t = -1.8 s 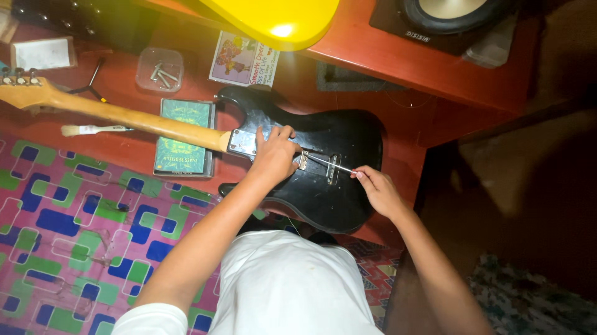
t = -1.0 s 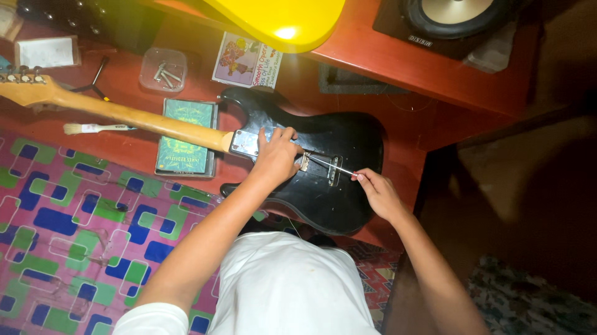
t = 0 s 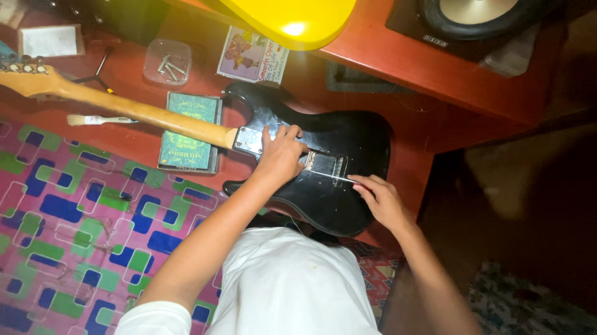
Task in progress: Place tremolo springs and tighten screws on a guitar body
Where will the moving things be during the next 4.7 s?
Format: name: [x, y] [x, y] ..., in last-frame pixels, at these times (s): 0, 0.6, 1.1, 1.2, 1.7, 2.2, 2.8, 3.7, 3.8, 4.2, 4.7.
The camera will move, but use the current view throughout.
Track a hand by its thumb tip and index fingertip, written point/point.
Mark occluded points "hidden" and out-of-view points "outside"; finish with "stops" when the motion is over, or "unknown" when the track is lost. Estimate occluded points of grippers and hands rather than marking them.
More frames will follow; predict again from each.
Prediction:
red-handled screwdriver: [342, 179] [345, 178] [345, 178] [345, 178] [346, 178] [346, 179] [358, 181] [160, 84] [139, 75] [136, 68] [106, 48]
left hand: [300, 167]/[305, 154] [299, 167]/[305, 153] [299, 167]/[305, 154] [299, 167]/[305, 154] [300, 167]/[305, 153] [300, 167]/[305, 154] [298, 168]/[303, 154] [156, 89]/[174, 98] [140, 83]/[147, 89] [128, 74]/[137, 79] [108, 48]/[120, 45]
right hand: [356, 187]/[348, 177] [358, 187]/[351, 179] [358, 185]/[352, 179] [358, 185]/[352, 178] [365, 184]/[357, 183] [358, 193]/[357, 182] [365, 197]/[370, 187] [160, 131]/[162, 128] [158, 106]/[166, 104] [171, 71]/[174, 74] [135, 62]/[142, 58]

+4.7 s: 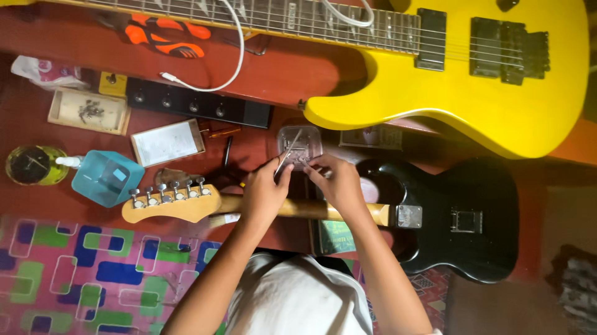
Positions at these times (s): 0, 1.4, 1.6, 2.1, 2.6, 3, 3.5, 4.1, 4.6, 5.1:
red-handled screwdriver: [280, 164] [455, 246] [454, 246] [472, 236] [472, 228] [447, 232] [449, 228] [456, 231] [455, 226] [475, 229]
metal tremolo spring: [301, 164] [471, 222] [469, 223] [473, 230] [478, 229] [472, 228] [464, 228] [461, 228] [459, 229] [474, 233]
left hand: [288, 166]/[288, 156] [465, 247]/[463, 244] [464, 248]/[465, 244] [486, 240]/[482, 228] [486, 234]/[485, 225] [460, 235]/[459, 231] [459, 235]/[457, 231] [462, 238]/[459, 235] [459, 235]/[459, 234] [478, 236]/[474, 234]
right hand: [308, 172]/[310, 165] [494, 237]/[489, 231] [492, 239]/[485, 233] [504, 247]/[491, 241] [506, 241]/[497, 234] [499, 241]/[493, 237] [489, 240]/[484, 235] [487, 240]/[485, 236] [483, 237]/[480, 234] [497, 233]/[492, 228]

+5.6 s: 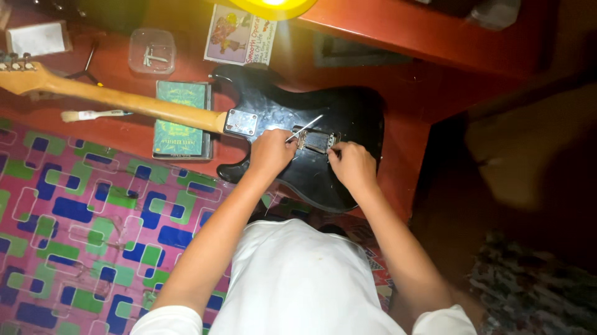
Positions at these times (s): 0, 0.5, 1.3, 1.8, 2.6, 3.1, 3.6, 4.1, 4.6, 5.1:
red-handled screwdriver: [293, 136] [290, 133] [169, 95] [92, 71] [175, 79] [277, 126] [287, 132] [285, 131] [292, 132] [291, 132]
metal tremolo spring: hidden hidden hidden hidden [208, 102] [320, 132] [311, 139] [312, 143] stops
left hand: [292, 144]/[294, 146] [294, 142]/[296, 140] [175, 114]/[187, 107] [89, 76]/[104, 77] [198, 88]/[202, 81] [294, 130]/[294, 127] [298, 137]/[299, 132] [295, 136]/[299, 132] [296, 140]/[297, 139] [295, 140]/[296, 137]
right hand: [331, 154]/[333, 151] [332, 158]/[325, 153] [210, 113]/[217, 116] [166, 56]/[167, 65] [201, 106]/[201, 99] [326, 138]/[324, 134] [321, 143]/[320, 141] stops

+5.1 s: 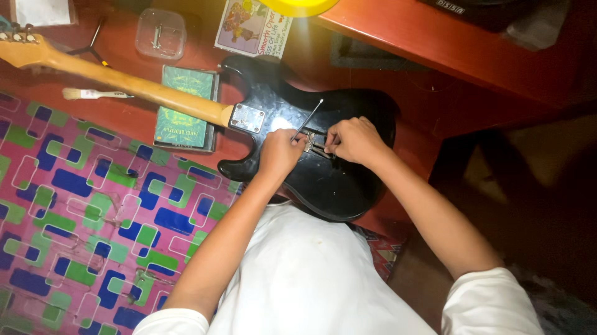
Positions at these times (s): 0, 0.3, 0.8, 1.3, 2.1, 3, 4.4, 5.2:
red-handled screwdriver: [299, 131] [299, 131] [299, 128] [318, 129] [285, 133] [81, 33] [102, 15] [255, 108]
metal tremolo spring: hidden hidden hidden hidden hidden hidden [114, 22] [277, 123]
left hand: [303, 141]/[304, 138] [304, 141]/[304, 139] [303, 141]/[304, 138] [314, 135]/[315, 134] [289, 139]/[298, 134] [82, 42]/[95, 41] [114, 18]/[122, 17] [264, 125]/[266, 119]
right hand: [330, 149]/[329, 148] [328, 151]/[325, 146] [325, 149]/[326, 148] [326, 149]/[327, 148] [362, 128]/[360, 122] [151, 31]/[152, 32] [102, 23]/[111, 21] [282, 135]/[284, 124]

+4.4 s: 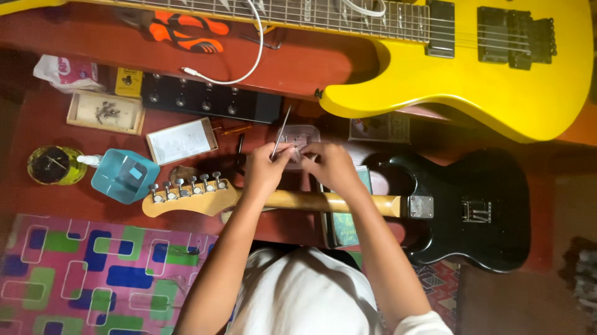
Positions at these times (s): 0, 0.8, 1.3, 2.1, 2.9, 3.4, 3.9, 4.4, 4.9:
red-handled screwdriver: [276, 146] [467, 210] [493, 202] [484, 206] [484, 206] [487, 206] [484, 204] [481, 202] [486, 206]
metal tremolo spring: [298, 153] [507, 222] [520, 205] [516, 209] [522, 211] stops
left hand: [292, 147]/[291, 143] [479, 223]/[485, 219] [500, 205]/[498, 204] [491, 209]/[491, 207] [491, 209]/[490, 208] [494, 209]/[496, 207] [490, 209]/[493, 206] [485, 210]/[486, 207] [493, 212]/[493, 209]
right hand: [300, 160]/[299, 154] [496, 228]/[494, 218] [504, 205]/[501, 196] [507, 203]/[508, 200] [516, 207]/[515, 203] [516, 205]/[515, 202] [515, 204]/[514, 202] [512, 206]/[511, 202] [508, 212]/[505, 207]

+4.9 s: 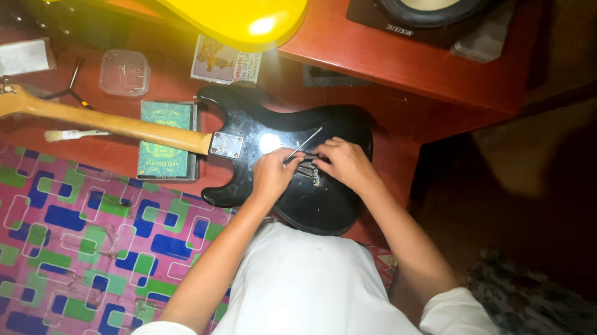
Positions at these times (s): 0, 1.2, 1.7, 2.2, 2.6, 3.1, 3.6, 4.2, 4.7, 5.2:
red-handled screwdriver: [293, 153] [312, 184] [304, 186] [288, 166] [301, 161] [303, 158] [305, 159] [309, 161] stops
left hand: [299, 159]/[302, 156] [312, 188]/[315, 183] [309, 185]/[310, 178] [285, 165]/[283, 157] [301, 167]/[297, 164] [302, 165]/[300, 162] [305, 165]/[301, 163] stops
right hand: [318, 163]/[316, 157] [315, 161]/[315, 159] [319, 163]/[317, 160] [342, 142]/[336, 136] [345, 147]/[348, 143] [346, 152]/[349, 148] [345, 154]/[347, 151] [334, 163]/[335, 160] [333, 165]/[334, 161] [318, 178]/[317, 172]

